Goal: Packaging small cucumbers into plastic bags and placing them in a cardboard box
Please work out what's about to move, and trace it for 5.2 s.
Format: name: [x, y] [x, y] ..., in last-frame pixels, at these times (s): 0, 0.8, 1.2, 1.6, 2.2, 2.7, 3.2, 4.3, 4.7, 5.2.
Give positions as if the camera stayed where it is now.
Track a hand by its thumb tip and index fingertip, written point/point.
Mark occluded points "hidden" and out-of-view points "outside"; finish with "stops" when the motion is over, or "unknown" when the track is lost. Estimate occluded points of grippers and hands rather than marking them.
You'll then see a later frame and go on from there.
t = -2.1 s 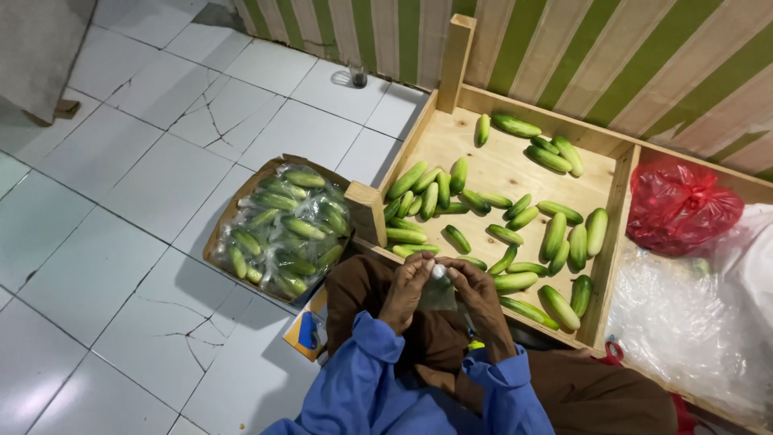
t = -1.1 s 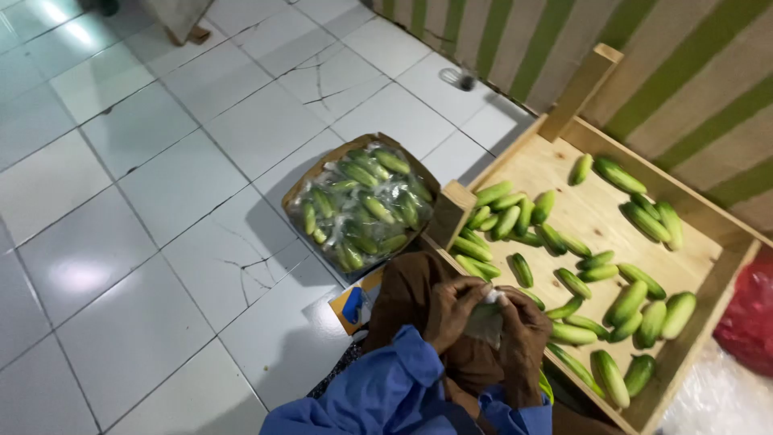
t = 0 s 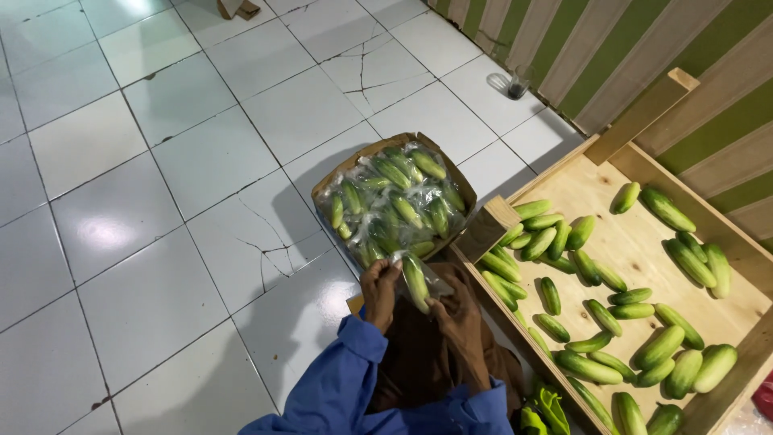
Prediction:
small cucumber in a clear plastic bag: [415, 283] [416, 225] [415, 228] [417, 227] [417, 227] [414, 225] hidden hidden hidden hidden
small green cucumber: [603, 317] [603, 317] [603, 317] [603, 317] [603, 317] [603, 317] [603, 317] [603, 317] [603, 317] [582, 331]
left hand: [399, 263]/[400, 268] [395, 214]/[400, 222] [404, 218]/[404, 220] [403, 219]/[403, 222] [402, 214]/[396, 216] [400, 228]/[397, 214] [476, 259]/[481, 254] [579, 346]/[614, 327] [570, 340]/[599, 328] [576, 334]/[577, 332]
right hand: [429, 300]/[443, 275] [422, 253]/[420, 239] [422, 250]/[425, 249] [420, 245]/[420, 240] [426, 249]/[424, 251] [407, 258]/[426, 245] [455, 277]/[473, 261] [590, 338]/[618, 319] [602, 335]/[613, 323] [579, 353]/[596, 337]

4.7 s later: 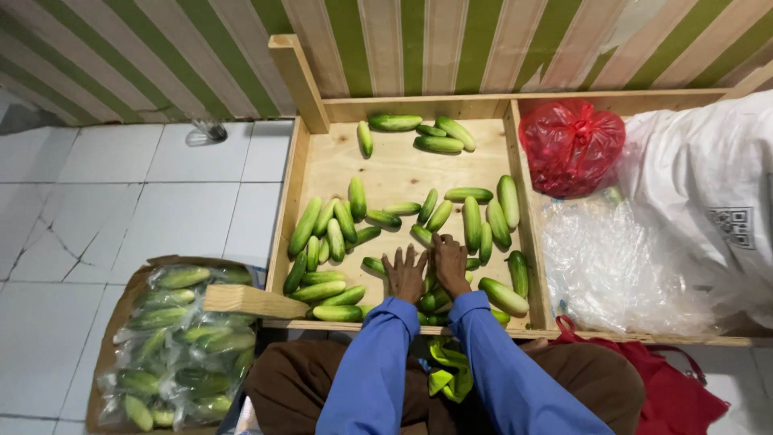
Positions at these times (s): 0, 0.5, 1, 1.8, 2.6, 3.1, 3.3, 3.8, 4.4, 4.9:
small green cucumber: [423, 234] [423, 259] [416, 278] [413, 279] [398, 309] [419, 350] [424, 359] [436, 369] [452, 366] [429, 312]
neon yellow-green cloth: [449, 369] [449, 369] [449, 369] [429, 353] [452, 360] [435, 310] [439, 314] [454, 324] [462, 345] [447, 399]
left hand: [417, 278]/[424, 249] [416, 270]/[419, 265] [425, 282]/[418, 281] [420, 283]/[414, 280] [388, 302]/[394, 286] [414, 328]/[420, 314] [419, 336]/[424, 323] [429, 340]/[432, 336] [461, 362]/[452, 347] [421, 312]/[431, 318]
right hand: [433, 250]/[431, 234] [437, 275]/[434, 253] [430, 290]/[428, 275] [428, 343]/[433, 335] [460, 353]/[464, 332] [497, 404]/[489, 387] [475, 376]/[470, 357] [477, 390]/[473, 365] [466, 341]/[456, 332] [447, 363]/[436, 359]

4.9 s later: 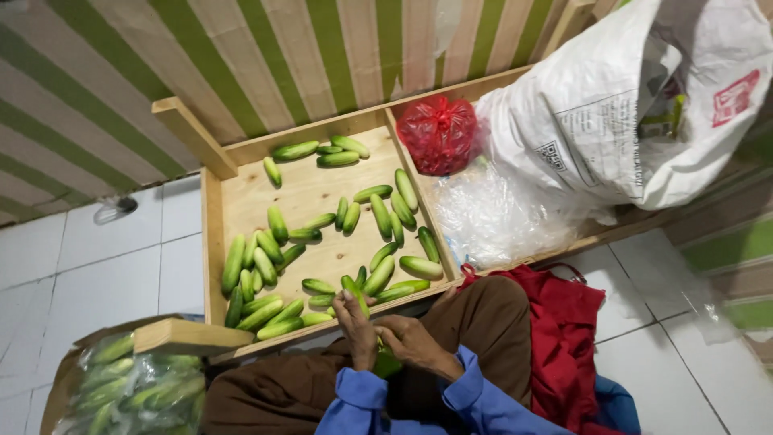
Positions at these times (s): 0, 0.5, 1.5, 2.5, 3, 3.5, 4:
small green cucumber: [354, 294] [413, 251] [444, 236] [331, 287] [367, 286] [388, 269] [377, 291]
small clear plastic bag: hidden [454, 236] [451, 194] [351, 306] [338, 302] [347, 295] [335, 297]
neon yellow-green cloth: [385, 359] hidden hidden [364, 355] stops
left hand: [345, 295]/[359, 299] [420, 249]/[419, 255] [451, 229]/[449, 231] [331, 283]/[334, 270] [327, 296]/[306, 279] [339, 303]/[328, 289] [327, 296]/[322, 295]
right hand: [379, 330]/[371, 331] [445, 246]/[447, 237] [470, 231]/[464, 219] [335, 310]/[335, 275] [366, 302]/[362, 276] [363, 285]/[370, 265] [350, 300]/[351, 281]

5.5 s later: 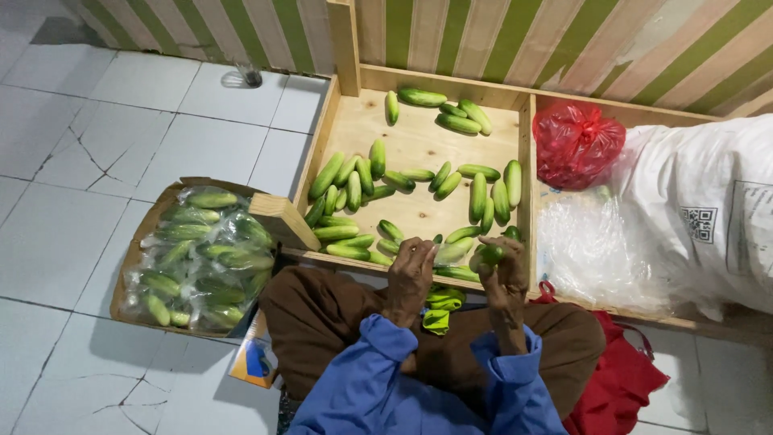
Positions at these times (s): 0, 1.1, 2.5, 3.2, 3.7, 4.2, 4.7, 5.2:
small green cucumber: [490, 255] [462, 248] [441, 256] [430, 256] [421, 264] [415, 281] [416, 279] [408, 289]
small clear plastic bag: [452, 254] [443, 252] [434, 253] [430, 255] [418, 259] [417, 275] [420, 267] [410, 285]
left hand: [435, 250]/[435, 249] [433, 245]/[428, 241] [421, 238]/[418, 242] [419, 243]/[410, 238] [409, 232]/[403, 244] [428, 253]/[422, 246] [436, 251]/[432, 245] [438, 267]/[436, 240]
right hand: [488, 292]/[488, 276] [454, 255]/[456, 257] [452, 239]/[448, 229] [452, 240]/[450, 231] [431, 254]/[433, 246] [434, 258]/[438, 250] [433, 255]/[437, 249] [433, 272]/[445, 230]

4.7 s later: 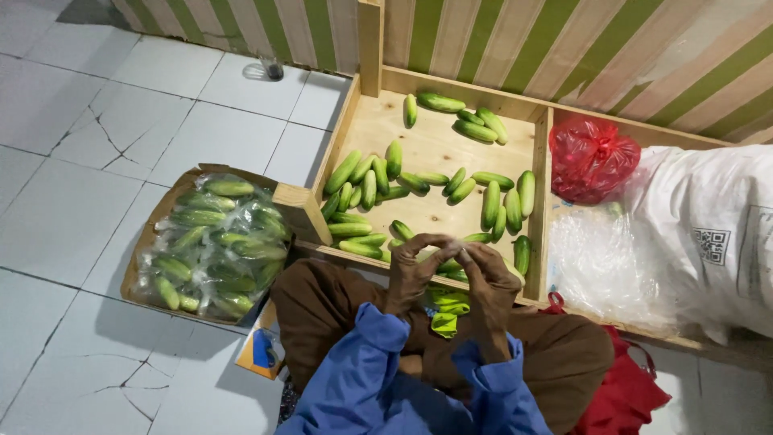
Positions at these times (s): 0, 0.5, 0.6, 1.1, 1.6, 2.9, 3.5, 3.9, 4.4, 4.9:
small green cucumber: [435, 275] [426, 285] [426, 285] [428, 286] [421, 263] [429, 304] [424, 268] [425, 269] [422, 270] [418, 266]
small clear plastic bag: [440, 263] [428, 281] [428, 281] [431, 280] [423, 259] [408, 277] [424, 266] [425, 266] [422, 265] [418, 260]
left hand: [457, 249]/[453, 243] [458, 265]/[457, 239] [459, 269]/[460, 244] [449, 257]/[450, 254] [440, 241]/[442, 225] [410, 279]/[410, 278] [419, 263]/[423, 260] [421, 252]/[425, 252] [418, 250]/[423, 246] [415, 246]/[416, 243]
right hand: [454, 253]/[459, 247] [452, 269]/[467, 230] [452, 273]/[459, 240] [454, 264]/[459, 240] [442, 245]/[448, 237] [424, 303]/[423, 301] [428, 264]/[428, 258] [429, 258]/[427, 252] [426, 248]/[435, 241] [421, 251]/[423, 249]

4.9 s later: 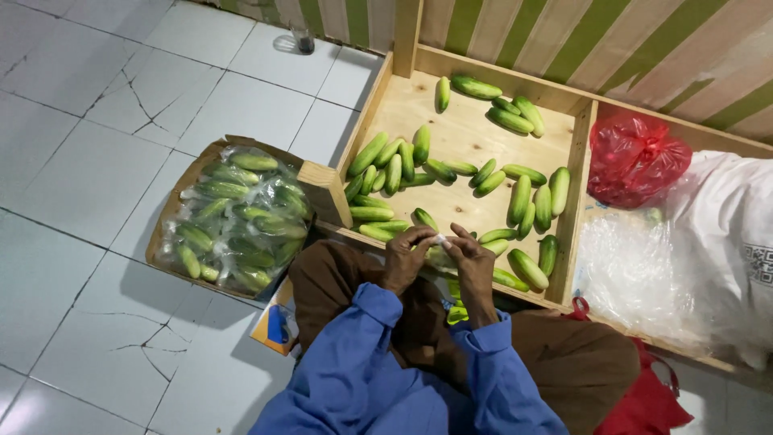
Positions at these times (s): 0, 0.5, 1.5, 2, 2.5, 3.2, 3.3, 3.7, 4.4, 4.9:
small green cucumber: [437, 257] [431, 257] [409, 273] [373, 264] [257, 245] [271, 177] [272, 179] [278, 180] [281, 189] [281, 189]
small clear plastic bag: [438, 251] [432, 251] [408, 266] [371, 257] [253, 243] [271, 174] [272, 176] [277, 178] [281, 188] [281, 188]
left hand: [435, 237]/[437, 234] [427, 243]/[429, 237] [412, 244]/[415, 249] [379, 247]/[379, 243] [254, 227]/[268, 241] [257, 169]/[257, 172] [258, 173]/[261, 176] [262, 175]/[264, 177] [261, 191]/[268, 187] [369, 232]/[372, 227]
right hand: [442, 243]/[444, 241] [434, 250]/[434, 244] [416, 250]/[418, 246] [386, 240]/[389, 241] [293, 254]/[295, 234] [299, 226]/[301, 217] [297, 225]/[299, 213] [291, 224]/[290, 201] [301, 241]/[305, 239] [361, 260]/[367, 239]

